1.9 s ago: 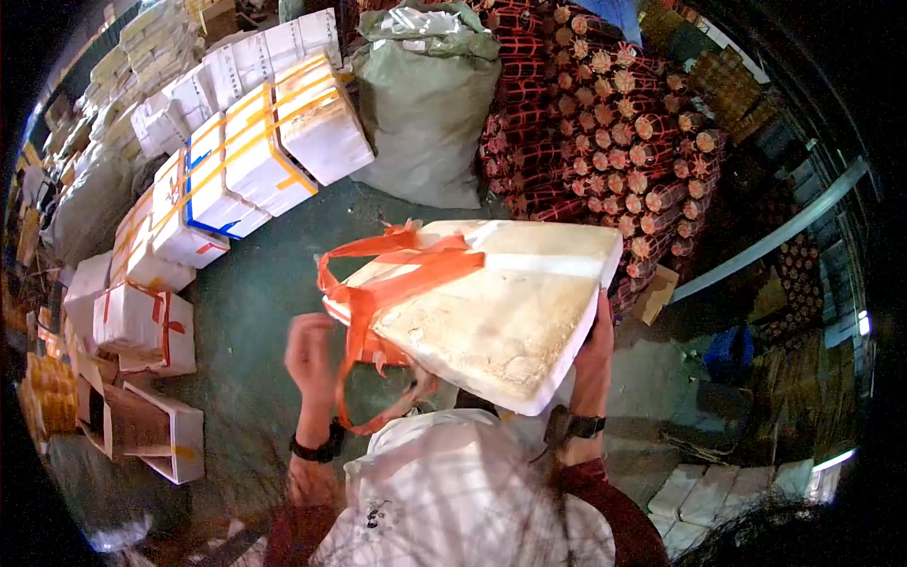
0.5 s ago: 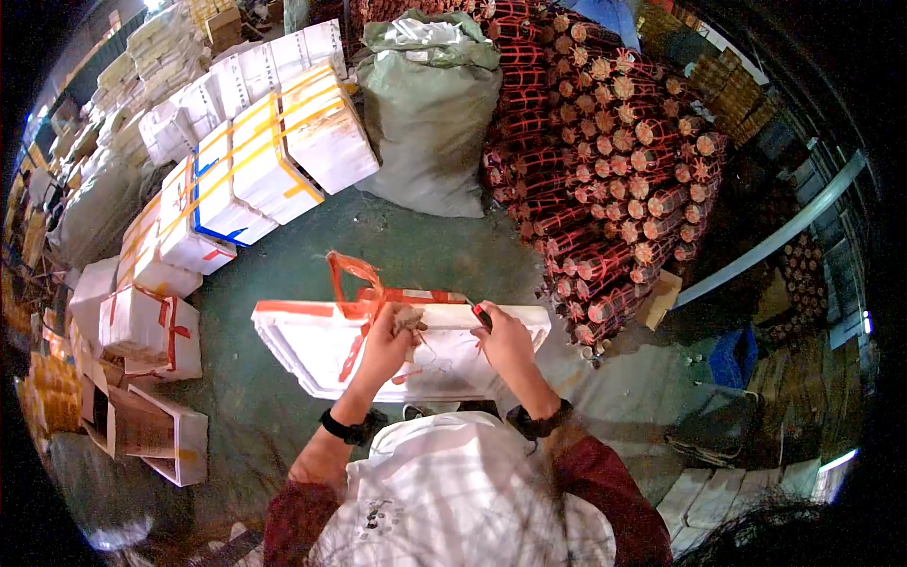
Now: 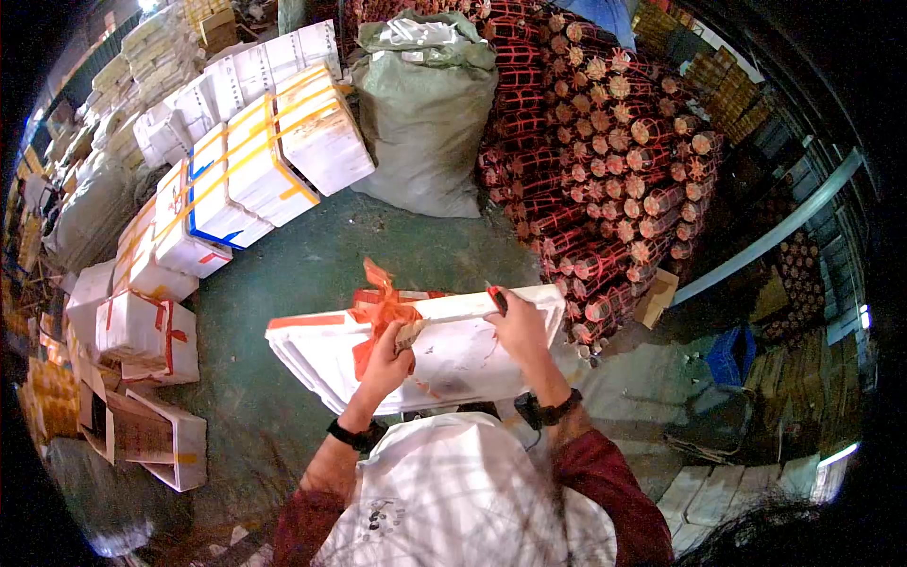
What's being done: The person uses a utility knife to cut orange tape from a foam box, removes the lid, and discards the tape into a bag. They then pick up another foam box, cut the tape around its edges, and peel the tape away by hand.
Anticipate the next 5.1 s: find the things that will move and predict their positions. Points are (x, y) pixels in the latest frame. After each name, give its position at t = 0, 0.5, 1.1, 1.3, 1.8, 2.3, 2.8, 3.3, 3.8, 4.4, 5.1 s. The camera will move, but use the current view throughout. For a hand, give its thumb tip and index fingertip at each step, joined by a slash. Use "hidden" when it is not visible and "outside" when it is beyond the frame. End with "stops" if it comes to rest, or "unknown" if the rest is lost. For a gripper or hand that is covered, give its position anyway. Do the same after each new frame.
stained white foam lid: (425, 347) (428, 357) (461, 360) (472, 358) (475, 358) (455, 315) (456, 276) (510, 208) (526, 221) (484, 240) (481, 248)
tangled orange tape: (380, 315) (353, 351) (377, 365) (407, 361) (406, 372) (409, 336) (369, 286) (312, 285) (338, 345) (370, 327) (394, 330)
red and black utility knife: (497, 299) (521, 321) (532, 356) (535, 355) (540, 348) (495, 328) (549, 286) hidden hidden hidden hidden
left hand: (408, 351)/(410, 329) (308, 333)/(314, 330) (386, 392)/(388, 346) (395, 381)/(395, 379) (373, 364)/(378, 377) (386, 345)/(399, 355) (290, 297)/(302, 301) (228, 332)/(235, 330) (273, 367)/(283, 375) (359, 283)/(371, 300) (380, 304)/(382, 308)
right hand: (486, 317)/(498, 291) (519, 329)/(516, 298) (536, 350)/(531, 327) (543, 349)/(537, 328) (553, 343)/(542, 325) (475, 327)/(482, 330) (536, 273)/(527, 270) (646, 250)/(624, 233) (649, 260)/(625, 244) (620, 251)/(595, 239) (606, 274)/(585, 262)

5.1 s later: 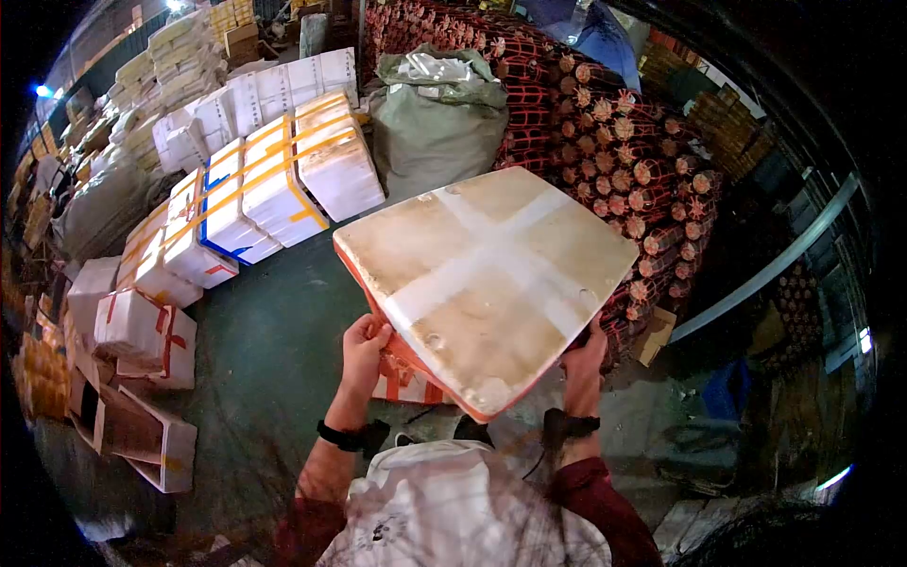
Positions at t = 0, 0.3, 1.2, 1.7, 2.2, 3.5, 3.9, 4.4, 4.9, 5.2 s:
stained white foam lid: (485, 281) (497, 273) (545, 277) (526, 286) (544, 290) (515, 302) (511, 322) (505, 323) (508, 335) (505, 343)
tangled orange tape: (400, 352) (412, 377) (364, 365) (368, 360) (469, 377) (445, 350) (451, 360) (451, 361) (455, 365) (454, 369)
red and black utility knife: hidden hidden (629, 335) (582, 329) (562, 331) (548, 360) (498, 388) (497, 387) (519, 388) (524, 383)
left hand: (388, 326)/(390, 330) (403, 355)/(407, 350) (289, 358)/(290, 371) (295, 328)/(304, 334) (476, 358)/(485, 339) (440, 372)/(430, 333) (436, 387)/(431, 348) (439, 386)/(433, 347) (439, 391)/(437, 350) (435, 393)/(437, 352)
right hand: (601, 308)/(581, 298) (605, 297)/(595, 288) (643, 310)/(623, 301) (604, 301)/(593, 313) (574, 300)/(574, 300) (558, 341)/(544, 345) (492, 383)/(490, 404) (489, 383)/(493, 403) (504, 380)/(518, 400) (506, 380)/(525, 397)

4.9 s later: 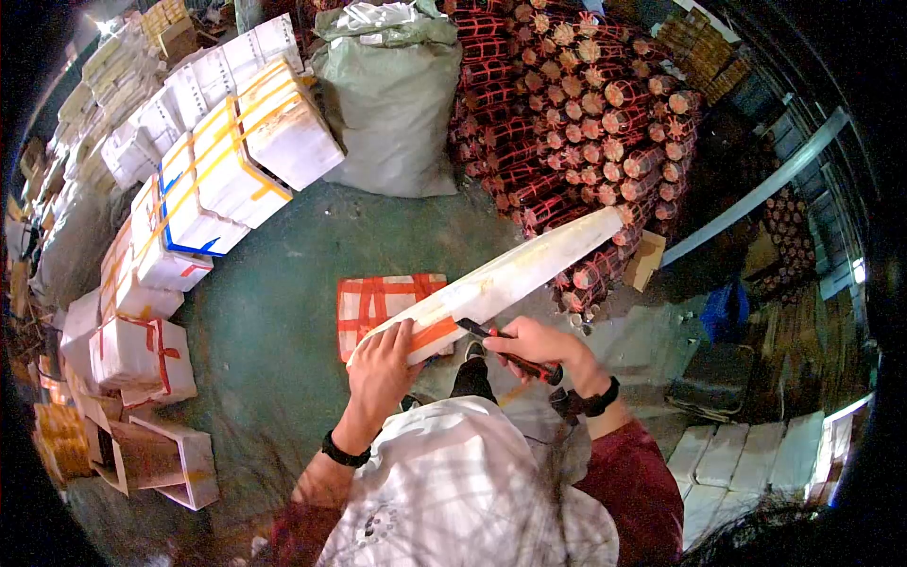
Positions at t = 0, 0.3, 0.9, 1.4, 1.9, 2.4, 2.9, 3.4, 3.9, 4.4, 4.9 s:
stained white foam lid: (485, 291) (483, 301) (486, 291) (491, 297) (500, 292) (522, 281) (530, 269) (548, 290) (526, 303) (483, 316) (558, 304)
tangled orange tape: (431, 333) (431, 338) (427, 335) (430, 340) (441, 344) (441, 353) (446, 388) (417, 357) (371, 385) (357, 358) (302, 363)
red and black utility knife: (506, 349) (511, 343) (493, 351) (491, 356) (524, 313) (519, 307) (518, 308) (579, 308) (606, 310) hidden hidden
left hand: (418, 364)/(407, 320) (415, 367)/(408, 323) (420, 363)/(405, 322) (419, 370)/(408, 328) (428, 372)/(420, 333) (452, 354)/(457, 329) (445, 349)/(451, 338) (365, 355)/(364, 352) (300, 357)/(306, 362) (361, 354)/(350, 342) (256, 356)/(265, 349)
right hand: (487, 343)/(507, 362) (490, 343)/(514, 357) (474, 347)/(494, 368) (478, 347)/(490, 374) (506, 307)/(508, 314) (495, 299)/(503, 310) (493, 302)/(499, 313) (580, 280)/(584, 277) (619, 283)/(608, 273) (603, 288)/(587, 274) (658, 308)/(635, 298)

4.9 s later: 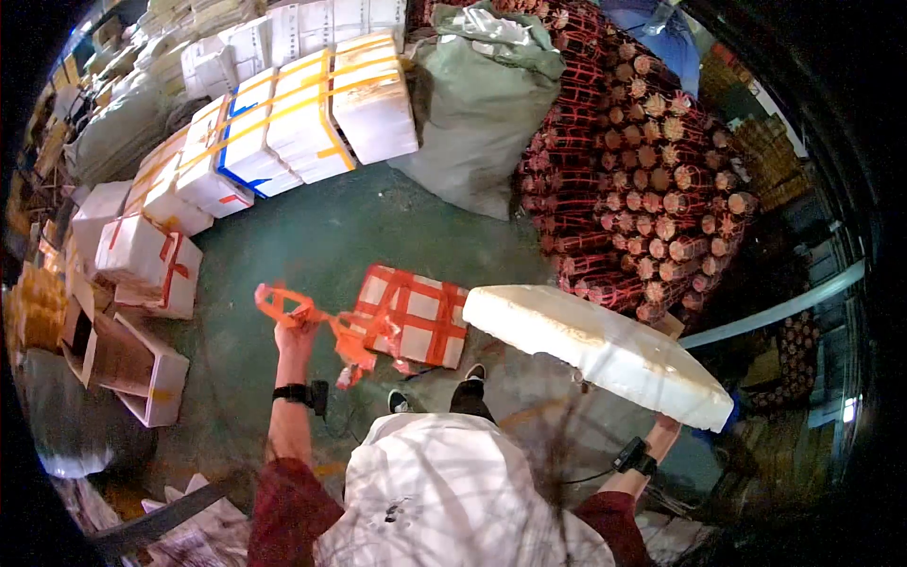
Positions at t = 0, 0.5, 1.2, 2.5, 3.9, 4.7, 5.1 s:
stained white foam lid: (595, 352) (575, 376) (574, 241) outside (190, 556) stops
tangled orange tape: (329, 329) (358, 316) (309, 456) hidden hidden hidden hidden
red and black utility knife: hidden hidden (607, 276) outside outside hidden hidden
left hand: (285, 305)/(296, 302) (375, 301)/(384, 299) (250, 492)/(258, 478) unknown
right hand: (680, 380)/(662, 367) (648, 393)/(630, 387) (582, 282)/(589, 277) outside outside unknown

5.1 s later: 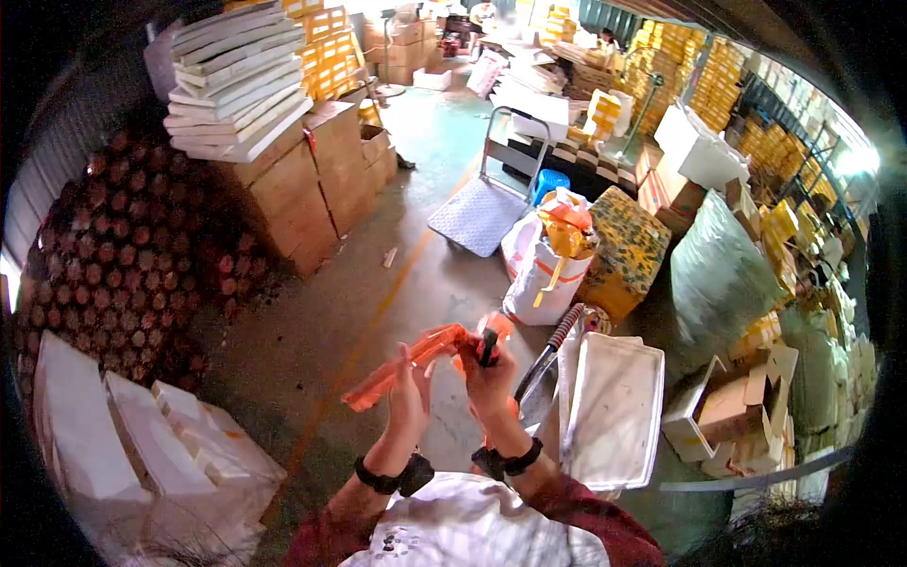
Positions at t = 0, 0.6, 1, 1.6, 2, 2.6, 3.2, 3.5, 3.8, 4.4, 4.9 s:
tangled orange tape: (439, 347) (459, 278) (468, 255) (587, 124) (585, 184) (563, 246) (583, 207) (595, 184) (564, 245) (566, 253) (571, 245)
red and black utility knife: (488, 347) (468, 239) (526, 201) (626, 262) (616, 279) (595, 256) (591, 271) (586, 280) (579, 282) (582, 269) (583, 266)
left hand: (398, 344)/(437, 336) (446, 257)/(445, 213) (490, 193)/(497, 186) (619, 36)/(621, 37) (595, 129)/(591, 124) (572, 230)/(573, 219) (606, 153)/(608, 155) (605, 126)/(605, 128) (559, 218)/(561, 218) (567, 222)/(573, 218) (568, 209)/(577, 205)
right hand: (459, 347)/(464, 339) (451, 249)/(458, 239) (505, 198)/(512, 197) (623, 249)/(618, 256) (612, 269)/(609, 275) (594, 251)/(591, 258) (591, 265)/(589, 271) (587, 274)/(585, 280) (579, 277)/(579, 283) (581, 265)/(581, 269) (582, 261)/(581, 265)

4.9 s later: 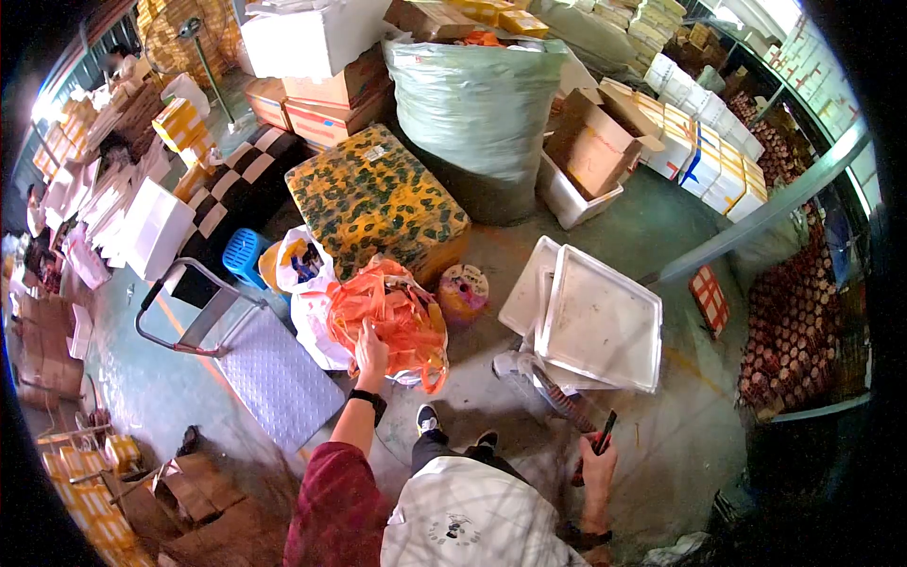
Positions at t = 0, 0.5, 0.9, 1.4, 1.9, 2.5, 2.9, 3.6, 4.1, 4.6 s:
red and black utility knife: (598, 444) (601, 448) (604, 455) (620, 479) hidden hidden hidden (766, 401) (759, 368) (757, 365)
left hand: (375, 341)/(368, 320) (393, 324)/(380, 328) (371, 317)/(361, 297) (461, 402)/(455, 409) (596, 491)/(591, 487) (680, 482)/(676, 481) (756, 436)/(754, 435) (767, 341)/(764, 342) (725, 328)/(724, 329) (714, 317)/(709, 321)
right hand: (584, 439)/(589, 440) (590, 441)/(594, 442) (592, 450)/(596, 451) (619, 474)/(614, 475) outside (655, 537)/(650, 542) (702, 501)/(698, 504) (765, 399)/(763, 404) (759, 367)/(758, 370) (756, 364)/(756, 365)

